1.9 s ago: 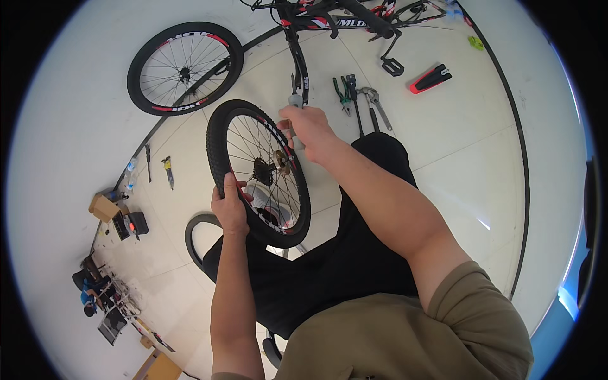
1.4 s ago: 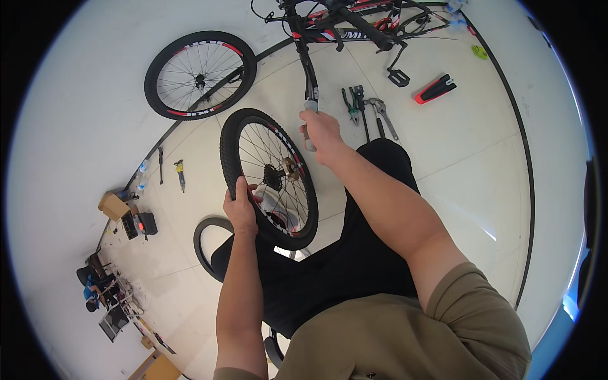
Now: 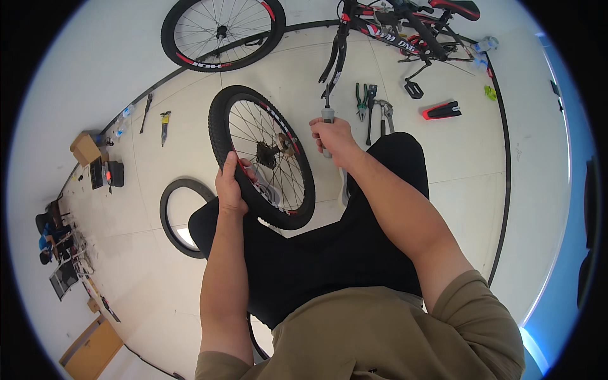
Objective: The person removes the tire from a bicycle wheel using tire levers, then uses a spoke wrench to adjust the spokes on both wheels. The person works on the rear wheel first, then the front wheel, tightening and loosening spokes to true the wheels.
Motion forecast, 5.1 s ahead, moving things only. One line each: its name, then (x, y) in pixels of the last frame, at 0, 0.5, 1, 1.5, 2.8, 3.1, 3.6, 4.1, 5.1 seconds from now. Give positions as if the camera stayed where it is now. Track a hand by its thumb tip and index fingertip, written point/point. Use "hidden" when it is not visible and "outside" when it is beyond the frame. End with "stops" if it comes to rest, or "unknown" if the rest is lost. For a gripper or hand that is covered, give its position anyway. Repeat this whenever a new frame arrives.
bicycle wheel with gear cassette: (262, 157) (264, 156) (264, 157) (265, 155) (272, 128) (252, 134) (255, 142) (255, 157) (257, 159)
gray-handled screwdriver: (328, 124) (323, 123) (321, 125) (323, 128) (309, 129) (294, 159) (299, 160) (288, 153) (289, 146)
left hand: (230, 153)/(244, 162) (227, 153)/(244, 162) (227, 152)/(243, 161) (239, 146)/(248, 156) (227, 135)/(233, 114) (222, 142)/(198, 118) (234, 135)/(208, 133) (248, 175)/(217, 164) (254, 182)/(225, 168)
right hand: (315, 128)/(312, 128) (312, 129)/(308, 126) (310, 131)/(306, 129) (310, 132)/(307, 135) (306, 138)/(308, 101) (299, 166)/(290, 136) (293, 175)/(295, 152) (290, 159)/(291, 152) (290, 151)/(291, 142)

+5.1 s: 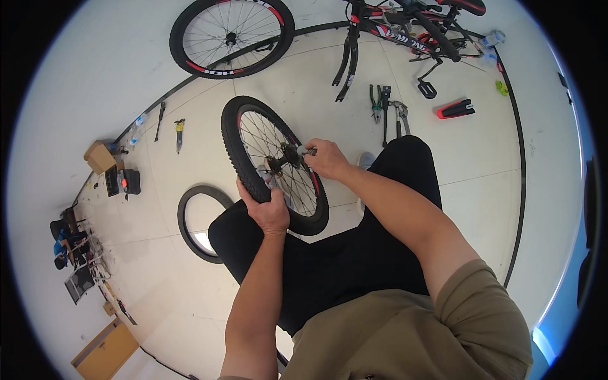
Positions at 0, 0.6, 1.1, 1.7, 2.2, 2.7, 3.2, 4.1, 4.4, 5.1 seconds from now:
gray-handled screwdriver: (306, 151) (306, 152) (308, 150) (305, 150) (310, 151) (311, 167) (318, 169) (305, 155) stops
right hand: (307, 157)/(308, 148) (307, 159)/(308, 152) (310, 157)/(310, 148) (306, 159)/(306, 151) (311, 158)/(311, 150) (313, 174)/(314, 166) (321, 176)/(320, 170) (307, 162)/(305, 151) stops

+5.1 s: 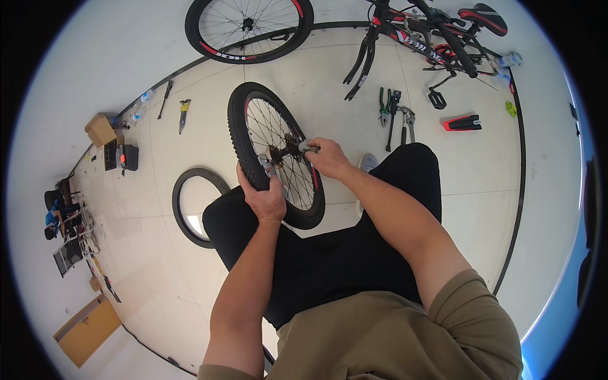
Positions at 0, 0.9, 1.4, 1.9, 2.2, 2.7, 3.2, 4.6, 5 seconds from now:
right hand: (309, 154)/(309, 145) (318, 161)/(317, 154) (310, 160)/(309, 151) (307, 153)/(308, 143) (312, 160)/(312, 154) (307, 151)/(308, 144) (311, 150)/(312, 145) (306, 146)/(307, 143) (316, 161)/(318, 160)

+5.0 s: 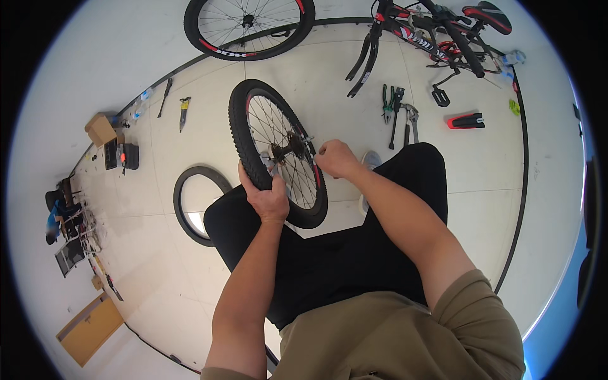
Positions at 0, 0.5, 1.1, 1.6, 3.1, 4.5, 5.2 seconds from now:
gray-handled screwdriver: (319, 154) (315, 148) (316, 145) (312, 143) (315, 149) (317, 140) (314, 144)
right hand: (320, 159)/(322, 157) (313, 152)/(314, 150) (317, 150)/(318, 147) (314, 148)/(314, 146) (316, 152)/(316, 147) (315, 146)/(317, 143) (314, 150)/(315, 142)

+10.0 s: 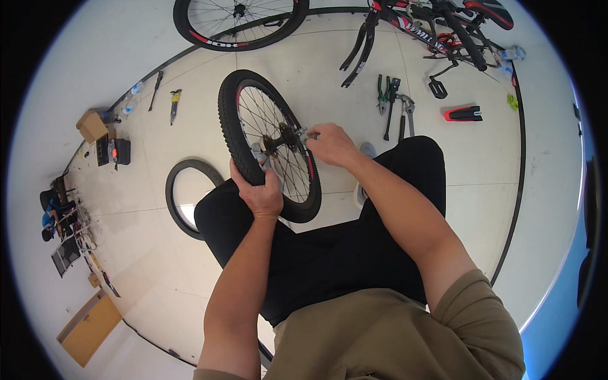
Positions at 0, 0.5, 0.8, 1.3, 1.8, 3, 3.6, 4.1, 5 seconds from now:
bicycle wheel with gear cassette: (270, 145) (270, 145) (271, 146) (268, 146) (270, 145) (298, 141) (285, 136) (259, 146) (264, 146)
gray-handled screwdriver: (309, 136) (308, 135) (311, 148) (311, 148) (310, 147) (457, 117) (443, 112) (431, 105) (429, 107)
left hand: (267, 169)/(236, 157) (269, 168)/(238, 157) (267, 170)/(236, 158) (265, 168)/(235, 158) (267, 168)/(238, 158) (346, 153)/(308, 129) (313, 126)/(273, 111) (244, 137)/(232, 133) (241, 142)/(229, 138)
right hand: (308, 142)/(308, 134) (309, 140)/(310, 134) (311, 150)/(311, 143) (314, 152)/(314, 146) (313, 153)/(313, 148) (469, 121)/(459, 107) (448, 115)/(446, 102) (435, 115)/(435, 102) (428, 114)/(428, 101)

